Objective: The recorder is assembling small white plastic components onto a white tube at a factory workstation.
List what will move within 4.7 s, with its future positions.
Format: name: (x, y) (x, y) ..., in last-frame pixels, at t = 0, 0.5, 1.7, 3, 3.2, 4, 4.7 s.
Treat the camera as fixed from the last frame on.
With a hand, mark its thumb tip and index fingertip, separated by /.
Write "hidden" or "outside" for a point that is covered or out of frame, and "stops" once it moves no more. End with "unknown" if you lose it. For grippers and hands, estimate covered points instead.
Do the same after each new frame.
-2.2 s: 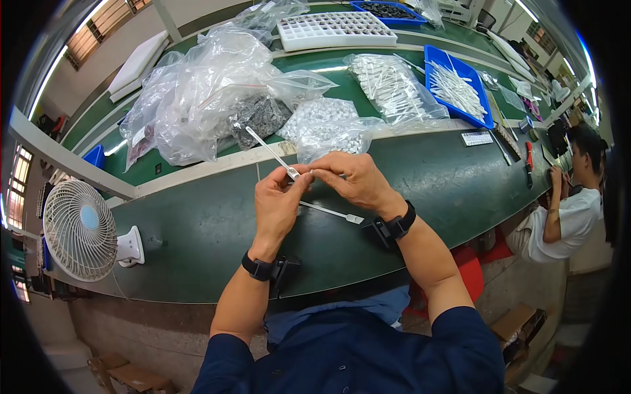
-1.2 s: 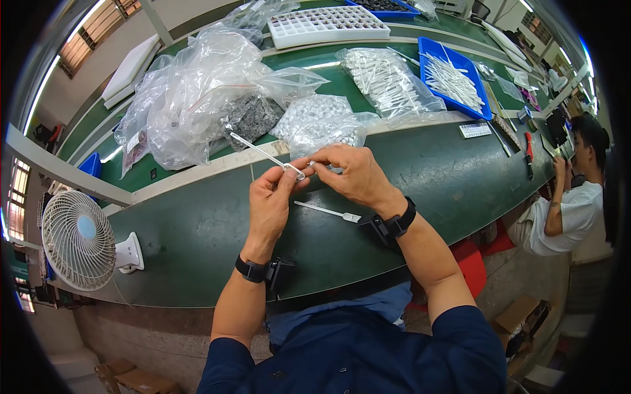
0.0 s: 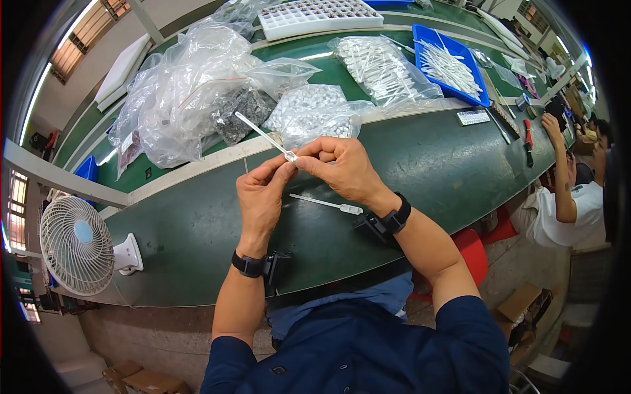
white plastic stick with flat head: (268, 138) (273, 137) (277, 142) (273, 144) (271, 142) (283, 144) (275, 143)

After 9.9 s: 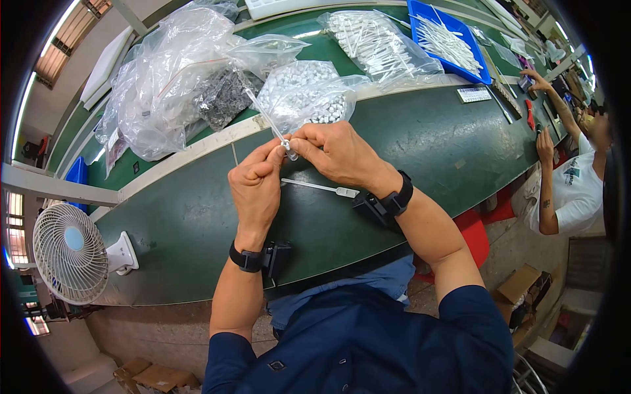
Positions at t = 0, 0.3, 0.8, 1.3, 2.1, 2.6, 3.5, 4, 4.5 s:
white plastic stick with flat head: (272, 124) (272, 124) (273, 125) (268, 127) (256, 125) (258, 129) (257, 132) (258, 130) (263, 130)
right hand: (296, 144)/(298, 144) (295, 144)/(296, 144) (294, 143)/(299, 146) (296, 144)/(300, 146) (293, 143)/(295, 136) (295, 143)/(296, 139) (294, 146)/(294, 141) (299, 131)/(297, 130) (298, 132)/(297, 130)

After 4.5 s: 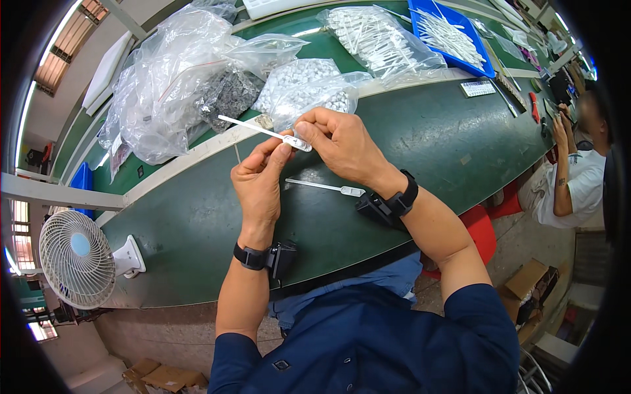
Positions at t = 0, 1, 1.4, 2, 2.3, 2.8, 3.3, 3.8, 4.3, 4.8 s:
right hand: (300, 132)/(300, 130) (303, 137)/(303, 137) (305, 138)/(304, 138) (303, 137)/(301, 136) (300, 137)/(299, 135) (299, 142)/(298, 135) stops

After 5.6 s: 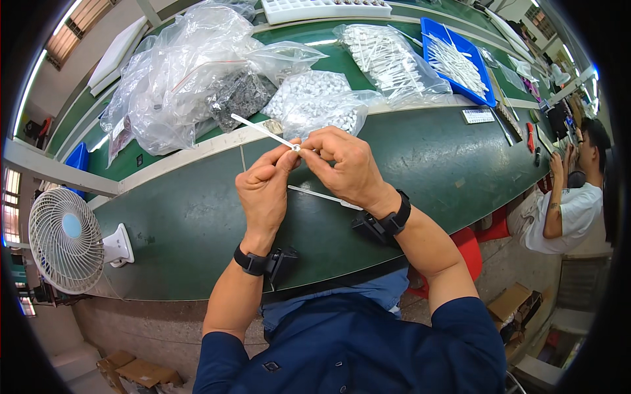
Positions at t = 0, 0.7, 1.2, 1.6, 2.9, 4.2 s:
white plastic stick with flat head: (269, 134) (269, 135) (267, 134) (268, 135) (273, 134) (291, 134)

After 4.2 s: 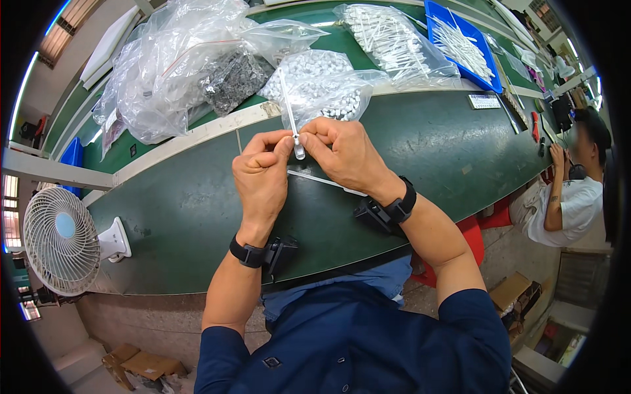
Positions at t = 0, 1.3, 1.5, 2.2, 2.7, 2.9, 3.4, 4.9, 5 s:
white plastic stick with flat head: (291, 116) (281, 115) (281, 115) (275, 112) (253, 118) (272, 97) hidden hidden hidden
white plastic stick with flat head: (327, 181) (327, 181) (327, 181) (327, 181) (327, 181) (327, 181) (327, 181) (268, 129) (266, 130)
small white plastic cap: (297, 140) (294, 135) (294, 135) (291, 134) (275, 140) (298, 125) hidden hidden hidden
left hand: (290, 142)/(293, 139) (285, 137)/(288, 134) (285, 135)/(289, 133) (283, 137)/(288, 136) (271, 140)/(277, 139) (274, 130)/(284, 129) (293, 140)/(302, 152) (284, 122)/(299, 122) (280, 121)/(295, 120)
right hand: (304, 138)/(306, 140) (304, 137)/(301, 138) (305, 138)/(302, 139) (302, 138)/(300, 137) (293, 145)/(293, 140) (315, 129)/(313, 124) (479, 65)/(476, 63) (336, 115)/(339, 113) (335, 109)/(338, 108)

